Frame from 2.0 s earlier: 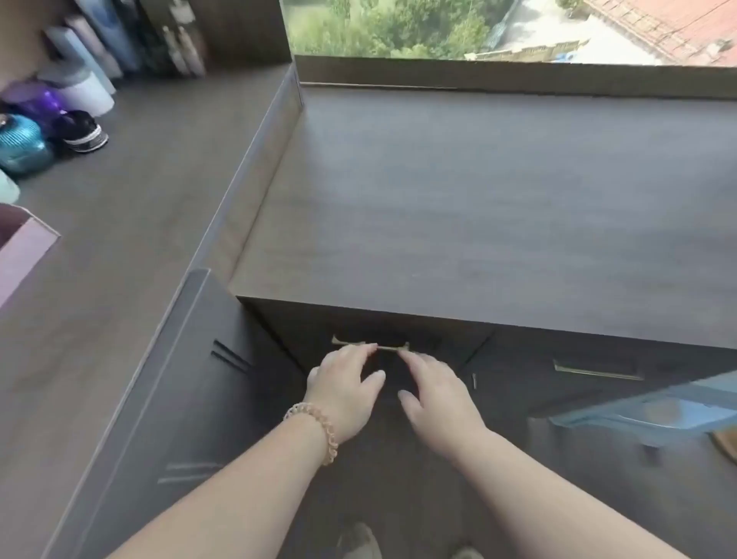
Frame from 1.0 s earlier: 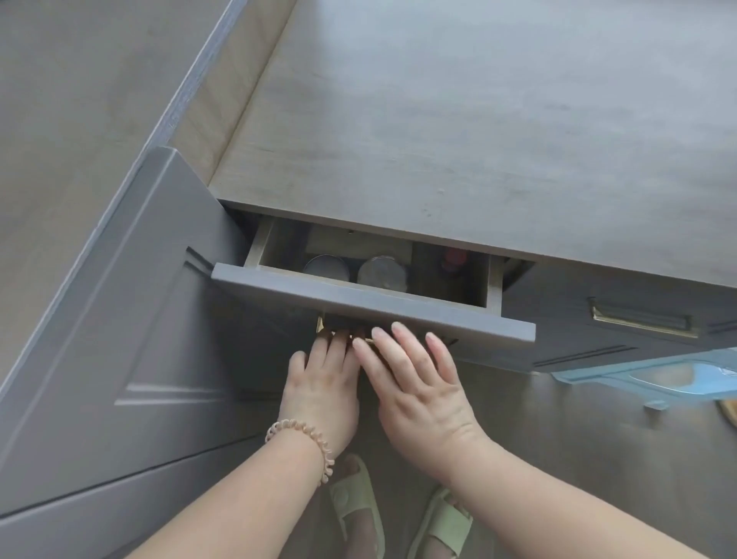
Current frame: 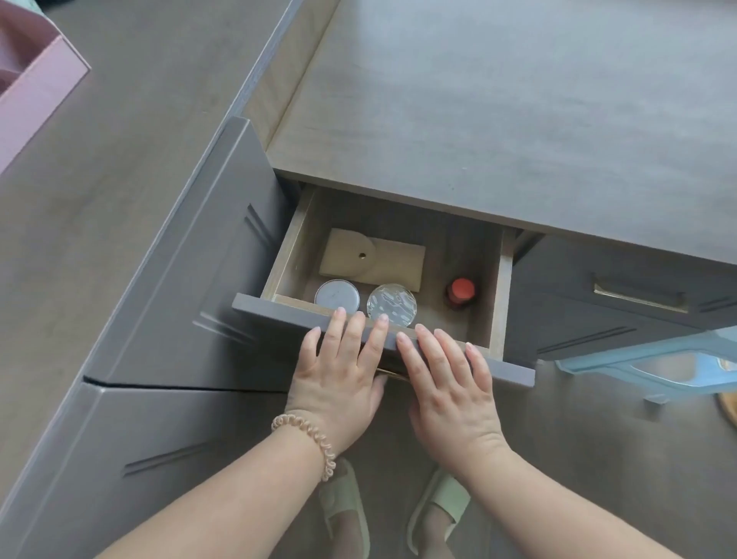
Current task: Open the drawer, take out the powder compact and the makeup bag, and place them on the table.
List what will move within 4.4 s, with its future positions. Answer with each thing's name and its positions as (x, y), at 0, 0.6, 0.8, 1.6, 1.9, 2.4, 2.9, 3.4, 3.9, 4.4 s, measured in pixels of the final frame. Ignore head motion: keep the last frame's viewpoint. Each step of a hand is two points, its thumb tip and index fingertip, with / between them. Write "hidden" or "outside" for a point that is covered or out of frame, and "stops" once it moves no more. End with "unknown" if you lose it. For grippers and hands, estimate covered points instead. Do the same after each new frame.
gray wooden drawer: (389, 288) (385, 305) stops
pale blue round compact: (336, 297) (336, 297) (336, 297) (337, 320) (337, 327) (524, 195) outside outside outside outside
marbled silver round compact: (391, 305) (391, 305) (391, 305) (375, 349) (376, 342) (585, 206) outside outside outside outside
left hand: (376, 379)/(371, 320) (352, 429)/(359, 370) (358, 427)/(359, 372) (328, 328)/(321, 299) (339, 338)/(321, 313) (544, 222)/(519, 174) outside outside outside (658, 216)/(693, 124)
right hand: (425, 389)/(409, 334) (393, 449)/(397, 387) (385, 448)/(392, 386) (390, 359)/(362, 323) (393, 356)/(363, 311) (576, 243)/(593, 156) outside outside outside outside

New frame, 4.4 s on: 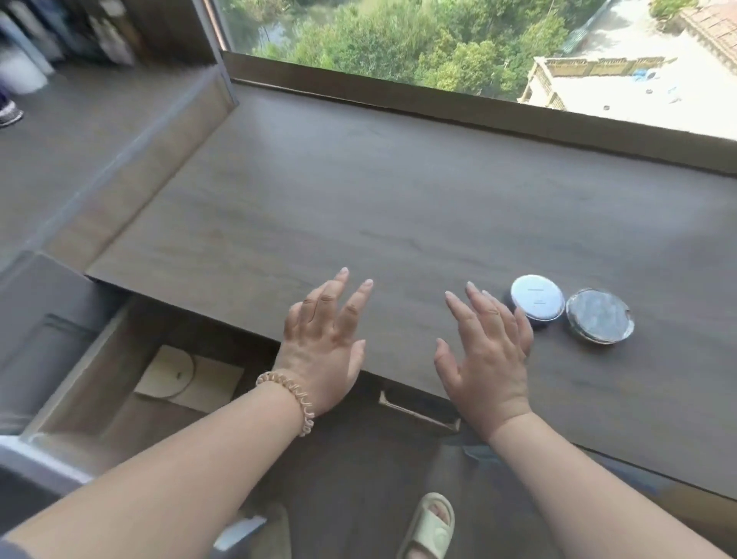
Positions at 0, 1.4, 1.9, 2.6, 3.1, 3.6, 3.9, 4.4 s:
beige makeup pouch: hidden (167, 386) (126, 316) (631, 334) (734, 361) (723, 362) (731, 353) (731, 353)
left hand: (359, 353)/(364, 284) (161, 424)/(173, 390) (140, 338)/(130, 290) (592, 350)/(589, 275) (701, 378)/(684, 324) (703, 386)/(684, 358) (702, 318)/(685, 283) (408, 297)/(384, 252)
right hand: (443, 340)/(450, 297) (198, 401)/(190, 365) (163, 353)/(153, 305) (619, 367)/(679, 320) (731, 381)/outside (711, 393)/(730, 365) (702, 334)/(707, 311) (439, 301)/(432, 271)

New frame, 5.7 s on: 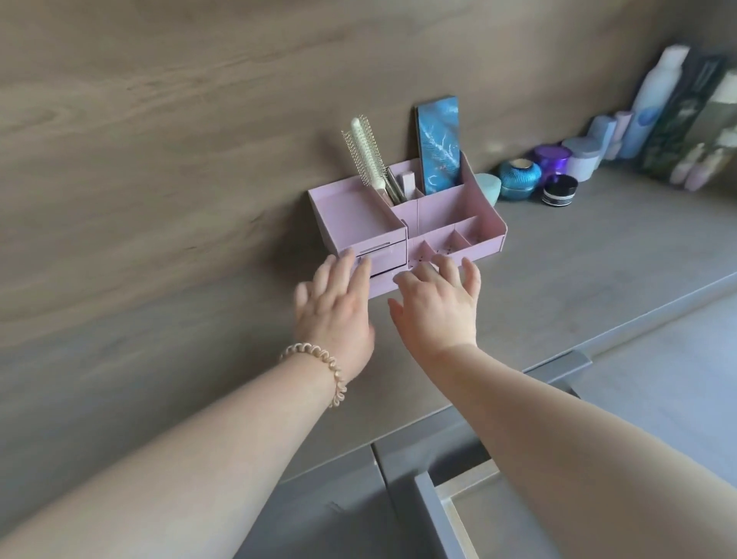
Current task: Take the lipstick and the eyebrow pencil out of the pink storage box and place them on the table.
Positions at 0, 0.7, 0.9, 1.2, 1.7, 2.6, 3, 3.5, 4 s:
small pink organizer drawer: (382, 282) (378, 283) (381, 288) (386, 297) (389, 307) (400, 314) stops
black lipstick tube: hidden hidden hidden (373, 290) (373, 290) (388, 271) (407, 273) (440, 255) (594, 311)
black lipstick cap: hidden hidden hidden (375, 287) (375, 287) (411, 278) (428, 280) (476, 262) (613, 317)
pink lip glaze with white cap: hidden hidden hidden (362, 305) (362, 305) hidden hidden (413, 280) (509, 283)
left hand: (358, 317)/(366, 260) (351, 278)/(355, 241) (348, 284)/(355, 241) (346, 292)/(356, 243) (338, 288)/(357, 245) (361, 313)/(364, 292) (381, 304)/(389, 302) (410, 284)/(406, 283) (518, 297)/(506, 284)
right hand: (398, 300)/(403, 290) (392, 278)/(388, 287) (393, 284)/(388, 295) (407, 302)/(398, 314) (418, 319)/(409, 333) (407, 281)/(418, 283) (416, 283)/(422, 276) (469, 259)/(472, 259) (593, 309)/(604, 302)

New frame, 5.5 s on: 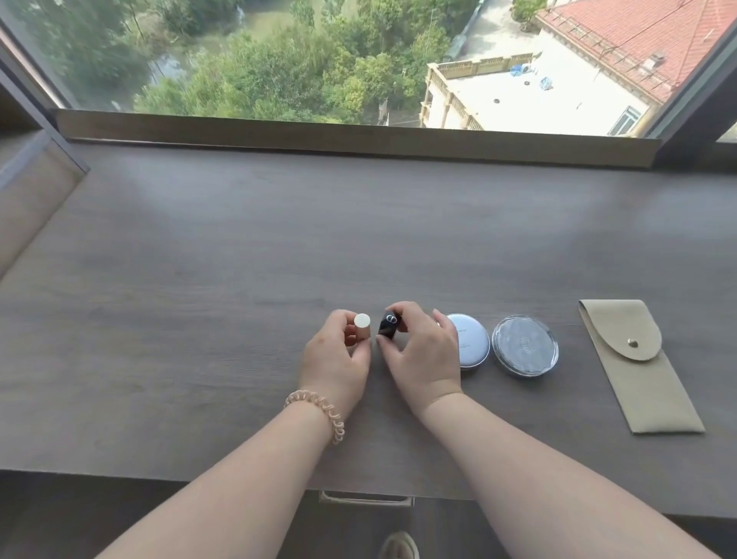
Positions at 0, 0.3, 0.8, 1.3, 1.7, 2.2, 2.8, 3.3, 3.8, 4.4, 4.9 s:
black lipstick tube: (386, 331) (386, 331) (401, 340) hidden hidden hidden hidden hidden hidden hidden hidden
black lipstick cap: (390, 319) (389, 319) (406, 328) hidden hidden hidden hidden hidden hidden hidden hidden
pink lip glaze with white cap: (362, 326) (366, 331) (385, 330) hidden hidden hidden hidden hidden hidden hidden hidden
dark brown eyebrow pencils: outside outside outside outside outside outside outside outside outside outside (188, 340)
left hand: (369, 338)/(367, 328) (371, 340)/(368, 328) (386, 336)/(386, 330) (282, 321)/(235, 252) outside outside outside outside outside outside (207, 394)/(214, 404)
right hand: (381, 335)/(388, 317) (380, 335)/(387, 315) (394, 345)/(406, 312) (315, 310)/(321, 252) outside outside outside outside outside outside (175, 335)/(164, 326)

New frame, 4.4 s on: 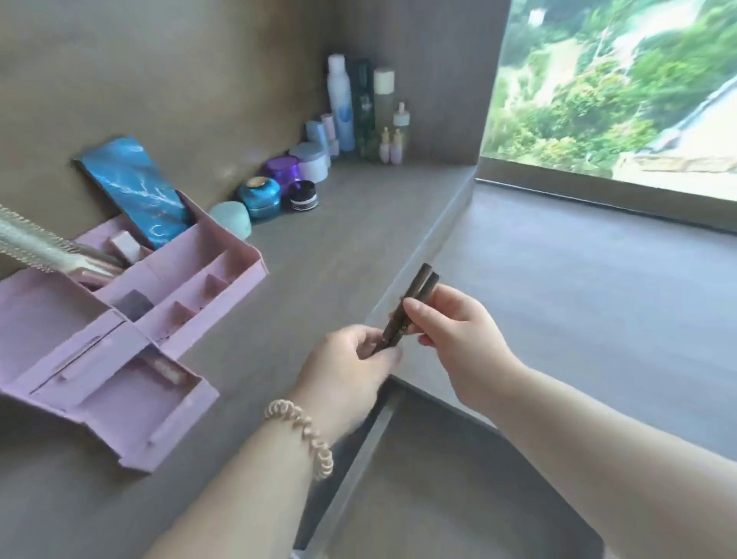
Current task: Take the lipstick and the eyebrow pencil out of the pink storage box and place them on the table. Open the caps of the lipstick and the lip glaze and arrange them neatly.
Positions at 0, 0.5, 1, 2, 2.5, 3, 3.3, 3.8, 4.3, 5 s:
dark brown eyebrow pencils: (405, 309) outside hidden outside outside stops
left hand: (402, 348)/(402, 344) outside outside outside outside outside outside outside outside outside
right hand: (402, 306)/(399, 309) outside unknown

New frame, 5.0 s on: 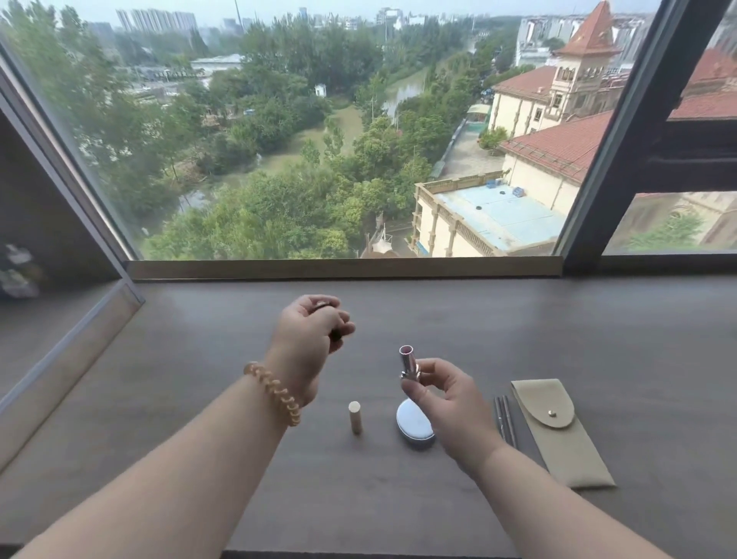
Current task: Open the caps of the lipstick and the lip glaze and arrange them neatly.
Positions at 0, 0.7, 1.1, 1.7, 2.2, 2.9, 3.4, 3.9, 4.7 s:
black lipstick tube: (409, 365) (406, 360) (407, 368) (396, 369) (390, 389) (395, 412) (379, 416) (382, 424) (379, 424)
black lipstick cap: (329, 322) (371, 352) (373, 361) (365, 369) (361, 386) (342, 422) (363, 430) stops
pink lip glaze with white cap: (356, 417) (356, 417) (356, 417) (356, 417) (356, 417) (356, 417) (356, 417) (356, 417) (349, 401)
left hand: (334, 320)/(337, 304) (413, 348)/(398, 347) (413, 354)/(402, 353) (405, 362)/(393, 359) (398, 382)/(391, 382) (349, 423)/(350, 415) (368, 434)/(359, 427) (366, 439)/(362, 430) (353, 392)/(350, 393)
right hand: (400, 386)/(401, 379) (405, 361)/(394, 362) (411, 370)/(398, 384) (390, 394)/(398, 382) (382, 408)/(384, 394) (385, 421)/(396, 414) (371, 423)/(380, 411) (378, 430)/(382, 417) (377, 446)/(386, 397)

